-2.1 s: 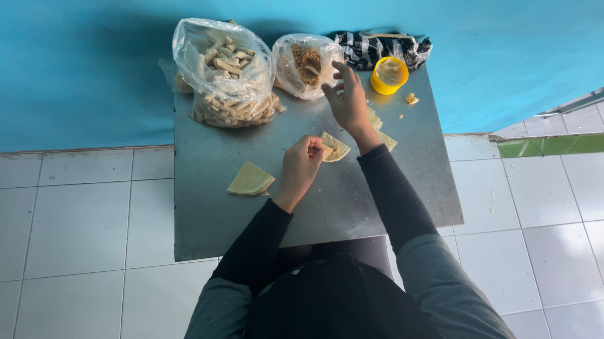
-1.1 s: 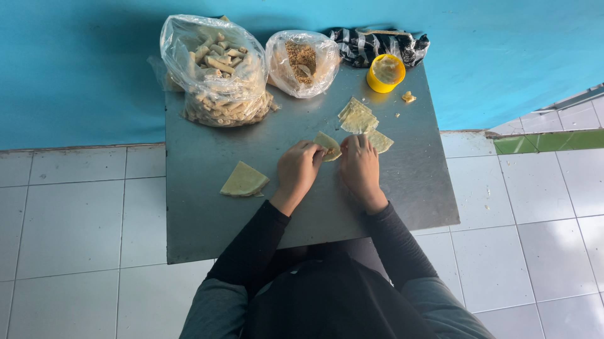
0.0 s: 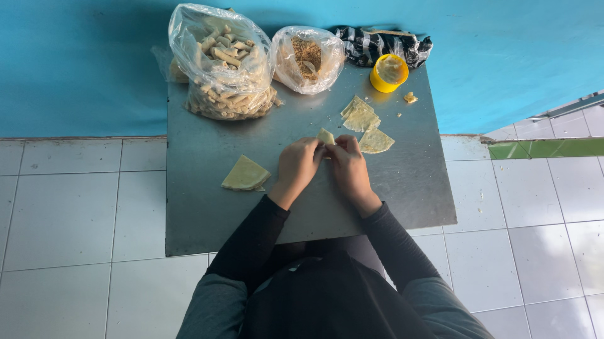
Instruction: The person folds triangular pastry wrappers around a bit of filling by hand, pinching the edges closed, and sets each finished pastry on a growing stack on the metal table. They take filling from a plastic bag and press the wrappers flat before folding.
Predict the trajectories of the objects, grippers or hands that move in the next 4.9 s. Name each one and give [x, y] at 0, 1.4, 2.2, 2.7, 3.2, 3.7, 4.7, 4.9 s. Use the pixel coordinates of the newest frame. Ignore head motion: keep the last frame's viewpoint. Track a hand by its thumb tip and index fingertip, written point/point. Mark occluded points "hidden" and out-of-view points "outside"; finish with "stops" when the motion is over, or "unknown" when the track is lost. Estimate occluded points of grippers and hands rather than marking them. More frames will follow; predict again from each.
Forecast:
triangular pastry wrapper: [326, 140] [333, 144] [332, 147] [331, 147] [328, 147] [330, 147] [326, 115] hidden
left hand: [325, 150]/[321, 144] [331, 155]/[326, 152] [332, 158]/[331, 155] [326, 154]/[327, 155] [332, 154]/[326, 151] [328, 142]/[323, 141] [328, 114]/[318, 113] [284, 69]/[268, 74]
right hand: [330, 154]/[328, 143] [333, 157]/[336, 153] [335, 163]/[337, 153] [333, 156]/[335, 150] [334, 153]/[336, 147] [335, 145]/[338, 139] [370, 157]/[372, 147] [368, 150]/[370, 147]

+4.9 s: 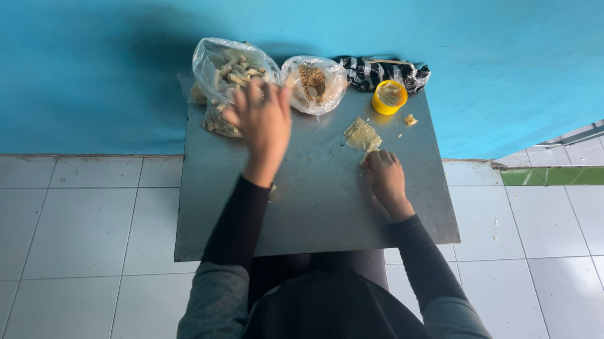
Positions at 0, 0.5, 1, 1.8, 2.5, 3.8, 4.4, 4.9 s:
triangular pastry wrapper: [365, 158] [328, 157] [328, 156] [328, 155] [330, 157] [331, 156] [330, 156] [326, 152]
small clear plastic spoon: [313, 93] [313, 93] [317, 91] [328, 89] [343, 160] [312, 88] stops
left hand: [286, 89]/[273, 93] [315, 158]/[306, 153] [316, 163]/[305, 160] [316, 157]/[311, 149] [317, 158]/[314, 152] [325, 158]/[319, 148] stops
right hand: [366, 164]/[368, 161] [339, 130]/[343, 121] [314, 98]/[313, 91] [351, 86]/[342, 85] [362, 157]/[355, 155] [344, 136]/[350, 124] [340, 160]/[342, 154] [331, 167]/[328, 160]

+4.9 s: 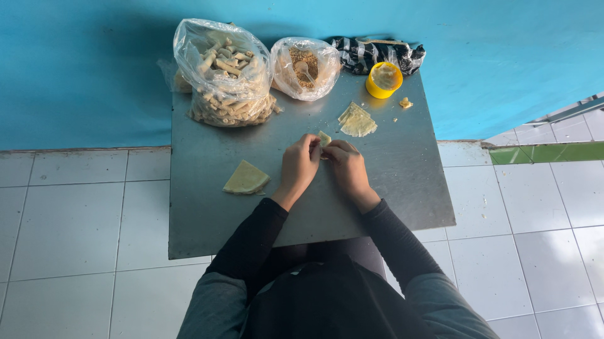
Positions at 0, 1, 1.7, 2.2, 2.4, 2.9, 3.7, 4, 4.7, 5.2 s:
triangular pastry wrapper: [323, 141] [324, 148] [325, 148] [323, 144] [327, 144] [323, 136] [293, 73] hidden hidden hidden
left hand: [319, 145]/[318, 139] [324, 150]/[321, 149] [327, 150]/[319, 146] [322, 143]/[315, 143] [324, 146]/[320, 145] [316, 128]/[308, 122] [288, 80]/[280, 79] [248, 44]/[223, 21] [344, 128]/[343, 121] [352, 118]/[351, 113]
right hand: [327, 156]/[325, 149] [328, 149]/[330, 145] [327, 149]/[330, 143] [330, 142]/[336, 139] [332, 142]/[332, 137] [325, 126]/[334, 119] [356, 135]/[358, 129] [356, 133]/[360, 126] [356, 133]/[362, 121] [362, 125]/[364, 120]

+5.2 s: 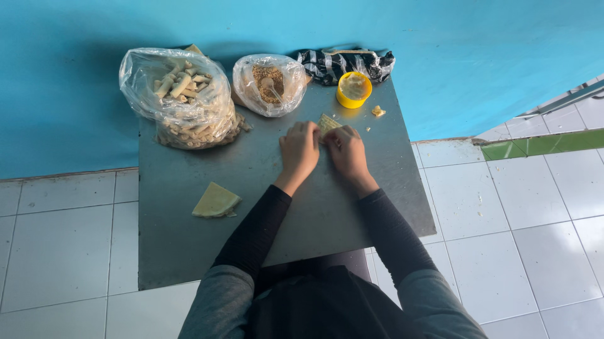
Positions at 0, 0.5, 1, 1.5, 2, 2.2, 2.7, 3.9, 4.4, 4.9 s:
triangular pastry wrapper: hidden [332, 130] [339, 133] [313, 161] [300, 160] [293, 161] stops
triangular pastry wrapper: [328, 125] [366, 127] [388, 131] [343, 145] [287, 162] stops
small clear plastic spoon: [270, 87] [270, 87] [270, 87] [270, 87] [270, 87] [270, 87] [270, 86] [315, 128] [312, 163] [315, 165]
left hand: [316, 134]/[313, 129] [323, 133]/[317, 128] [331, 133]/[329, 127] [301, 158]/[297, 151] [280, 172]/[291, 167] [272, 166]/[275, 160] [285, 164]/[280, 155] [278, 164]/[271, 153] stops
right hand: [327, 140]/[328, 135] [368, 117]/[365, 116] [378, 117]/[376, 117] [337, 162]/[336, 156] [319, 153]/[312, 145] [310, 145]/[305, 136] [263, 101]/[258, 92] [337, 121]/[328, 124] [325, 164]/[319, 162] [331, 175]/[325, 172]

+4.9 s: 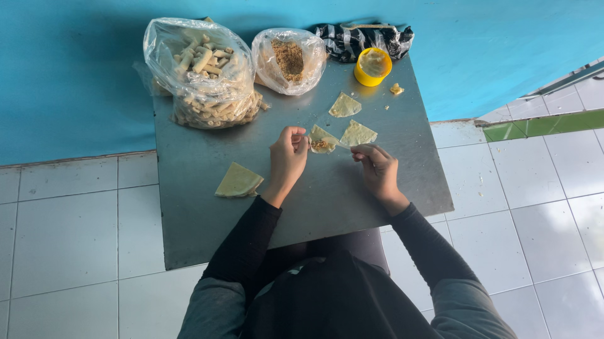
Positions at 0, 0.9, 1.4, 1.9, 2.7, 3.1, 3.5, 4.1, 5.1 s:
small clear plastic spoon: [336, 144] [289, 66] stops
left hand: [306, 137]/[303, 132] [319, 143]/[312, 133] [318, 140]/[312, 130] [318, 144]/[313, 135] [318, 138]/[315, 135] [317, 146]/[316, 148] [322, 141]/[316, 139] [319, 136]/[313, 133] [313, 119]/[307, 119]
right hand: [361, 152]/[355, 149] [336, 139]/[338, 133] [326, 142]/[329, 132] [322, 150]/[318, 139] [323, 141]/[327, 135] [325, 151]/[327, 143] [323, 139]/[327, 132] [323, 136]/[330, 129] [338, 113]/[346, 108]

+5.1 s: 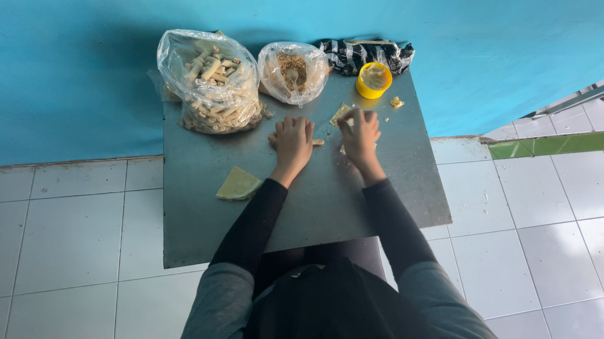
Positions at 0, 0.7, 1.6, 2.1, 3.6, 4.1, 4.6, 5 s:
triangular pastry wrapper: [312, 142] [266, 85] hidden hidden hidden hidden hidden hidden
triangular pastry wrapper: [345, 149] [358, 142] [311, 139] [310, 132] [317, 139] [319, 137] [325, 138] [318, 132]
small clear plastic spoon: [293, 76] [293, 76] [292, 77] [306, 78] [333, 93] [293, 77] stops
left hand: [312, 126]/[307, 127] [262, 94]/[256, 93] [309, 147]/[305, 143] [307, 142]/[304, 136] [308, 140]/[306, 137] [316, 143]/[312, 139] [317, 147]/[315, 145] [316, 152]/[315, 146]
right hand: [336, 122]/[344, 118] [335, 149]/[339, 142] [290, 92]/[288, 86] [323, 64]/[317, 70] [351, 98]/[345, 95] [335, 144]/[337, 139] [338, 143]/[341, 140] [325, 151]/[321, 140]

